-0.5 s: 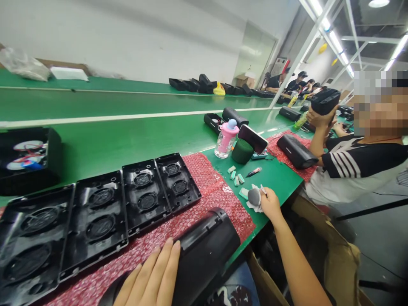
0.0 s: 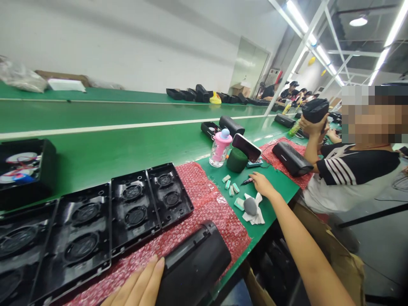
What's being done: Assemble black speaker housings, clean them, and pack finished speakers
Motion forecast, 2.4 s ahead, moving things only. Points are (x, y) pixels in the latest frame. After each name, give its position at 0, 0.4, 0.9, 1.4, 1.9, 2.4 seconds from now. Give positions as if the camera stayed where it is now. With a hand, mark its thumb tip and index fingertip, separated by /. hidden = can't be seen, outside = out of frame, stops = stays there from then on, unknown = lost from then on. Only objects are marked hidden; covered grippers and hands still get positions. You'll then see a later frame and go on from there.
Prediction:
touch-up marker pen with red label: (249, 180) (262, 188) (224, 276) (204, 290) (200, 290) (194, 300)
right hand: (248, 179)/(248, 175) (265, 187)/(262, 185) (245, 262)/(252, 290) (235, 270)/outside (227, 267)/outside (226, 277)/outside

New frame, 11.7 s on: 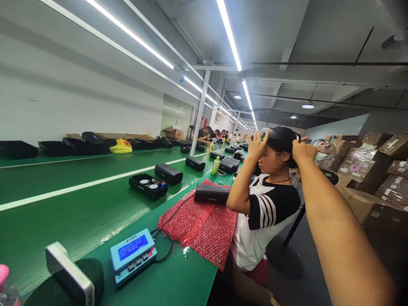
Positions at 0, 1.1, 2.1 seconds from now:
left hand: (266, 144)/(268, 133) (277, 146)/(281, 130) unknown

